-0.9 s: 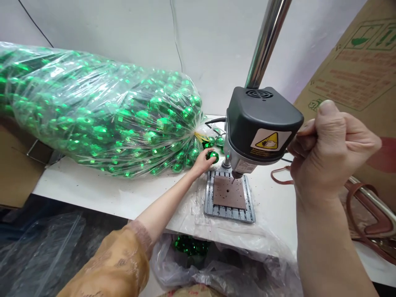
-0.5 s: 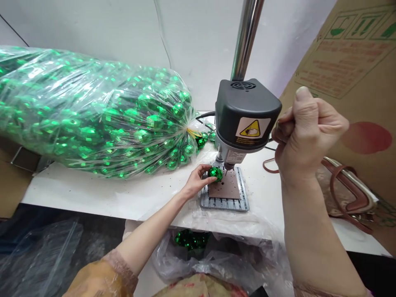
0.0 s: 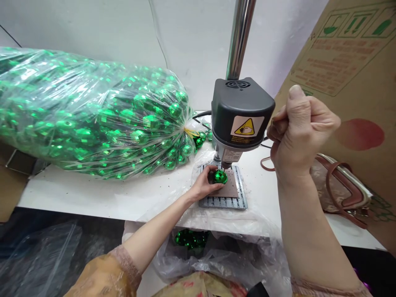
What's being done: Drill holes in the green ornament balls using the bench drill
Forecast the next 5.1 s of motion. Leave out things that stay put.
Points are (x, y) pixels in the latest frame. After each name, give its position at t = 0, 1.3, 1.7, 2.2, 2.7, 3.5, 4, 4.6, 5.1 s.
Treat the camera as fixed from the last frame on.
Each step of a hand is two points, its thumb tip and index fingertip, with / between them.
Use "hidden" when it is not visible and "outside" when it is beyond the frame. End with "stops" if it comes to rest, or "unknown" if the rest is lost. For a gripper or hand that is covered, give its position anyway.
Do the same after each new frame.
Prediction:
shiny green ornament ball: hidden hidden hidden hidden hidden hidden hidden (202, 150) (207, 179)
bench drill feed lever: (273, 134) (268, 154) (266, 157) (266, 158) (273, 142) (272, 141) (270, 139) (272, 140) (273, 141)
left hand: (225, 185)/(218, 169) (227, 188)/(221, 172) (228, 188)/(221, 172) (227, 188)/(221, 171) (227, 185)/(219, 172) (195, 219)/(205, 214) unknown
right hand: (294, 88)/(278, 121) (296, 151)/(271, 170) (292, 159)/(271, 175) (283, 168)/(270, 180) (295, 103)/(277, 135) (296, 102)/(278, 128) stops

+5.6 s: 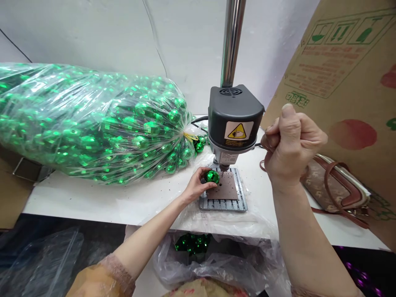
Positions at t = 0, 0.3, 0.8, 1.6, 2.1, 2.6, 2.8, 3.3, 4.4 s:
shiny green ornament ball: (212, 177) (216, 178) (221, 181) (222, 182) (222, 182) (222, 182) (221, 181) (212, 221) hidden
bench drill feed lever: (267, 143) (266, 143) (266, 144) (263, 157) (261, 159) (259, 163) (264, 151) (265, 141) (264, 140)
left hand: (219, 184)/(211, 171) (224, 187)/(216, 171) (228, 190)/(220, 175) (228, 190)/(221, 175) (228, 190)/(221, 175) (228, 190)/(221, 175) (230, 190)/(221, 175) (216, 230)/(217, 213) (204, 157)/(203, 148)
right hand: (284, 107)/(268, 135) (287, 105)/(268, 135) (285, 106)/(268, 135) (287, 154)/(266, 169) (280, 164)/(267, 178) (272, 173)/(261, 186) (287, 134)/(269, 159) (278, 102)/(269, 129) (280, 102)/(269, 129)

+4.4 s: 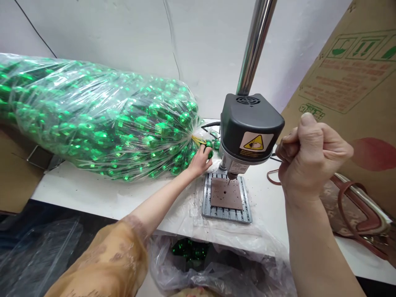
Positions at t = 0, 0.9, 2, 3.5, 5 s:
shiny green ornament ball: (208, 152) (227, 185) (230, 189) (229, 191) hidden
bench drill feed lever: (282, 153) (284, 153) (280, 163) (273, 176) (281, 150)
left hand: (210, 162)/(210, 152) (227, 188)/(219, 177) (232, 196)/(226, 182) (232, 196)/(226, 181) (210, 163)/(210, 161)
right hand: (303, 116)/(288, 142) (304, 113)/(288, 144) (306, 143)/(283, 166) (288, 185)/(275, 199) (302, 111)/(288, 139)

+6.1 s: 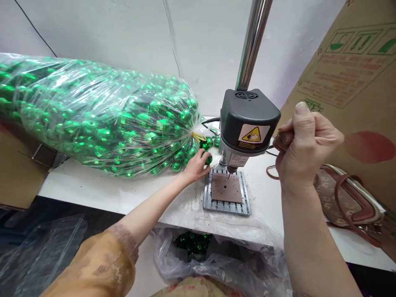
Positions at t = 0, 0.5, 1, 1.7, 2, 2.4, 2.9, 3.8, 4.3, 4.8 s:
shiny green ornament ball: (207, 158) (211, 173) (222, 176) (228, 183) (227, 183) (228, 183) (228, 183) (217, 210) hidden hidden
shiny green ornament ball: hidden (205, 146) (205, 146) (205, 146) (205, 146) (205, 146) (205, 146) (205, 146) (205, 146) (209, 159)
bench drill feed lever: (279, 143) (280, 143) (280, 144) (279, 145) (278, 150) (274, 157) (270, 164) (279, 142) stops
left hand: (207, 166)/(210, 157) (211, 167)/(209, 165) (226, 181)/(218, 172) (232, 192)/(227, 176) (233, 189)/(227, 176) (234, 189)/(226, 176) (233, 189)/(227, 176) (225, 222)/(220, 206) (211, 160)/(216, 157) unknown
right hand: (301, 105)/(284, 132) (298, 106)/(284, 132) (301, 105)/(285, 133) (302, 105)/(286, 134) (304, 115)/(284, 141) (306, 147)/(281, 168) (302, 168)/(278, 182) (300, 106)/(282, 133) stops

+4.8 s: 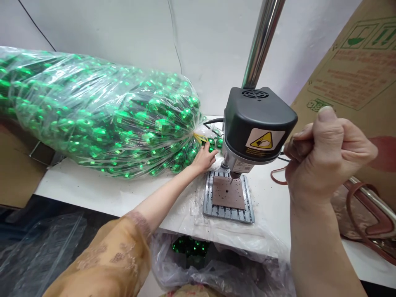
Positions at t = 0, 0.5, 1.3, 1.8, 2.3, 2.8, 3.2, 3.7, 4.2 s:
shiny green ornament ball: (211, 163) (216, 181) (227, 185) (232, 189) (233, 190) (234, 189) (234, 188) (234, 190) (223, 245)
bench drill feed lever: (290, 150) (291, 152) (294, 154) (293, 154) (290, 163) (284, 169) (282, 172) (281, 174) (292, 151)
right hand: (323, 111)/(300, 139) (324, 112)/(301, 142) (321, 112)/(298, 142) (320, 113)/(299, 142) (325, 140)/(295, 164) (323, 172)/(288, 186) (312, 182)/(291, 195) (306, 187)/(285, 200) (321, 111)/(300, 140)

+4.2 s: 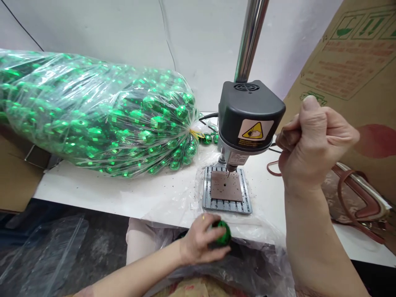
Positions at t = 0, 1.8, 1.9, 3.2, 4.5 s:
shiny green ornament ball: (207, 139) hidden (210, 150) (228, 182) (228, 182)
bench drill feed lever: (282, 141) (280, 139) (280, 139) (284, 144) (274, 161)
right hand: (306, 100)/(289, 130) (305, 102)/(287, 130) (306, 103)/(287, 131) (310, 103)/(288, 134) (298, 165)/(281, 180)

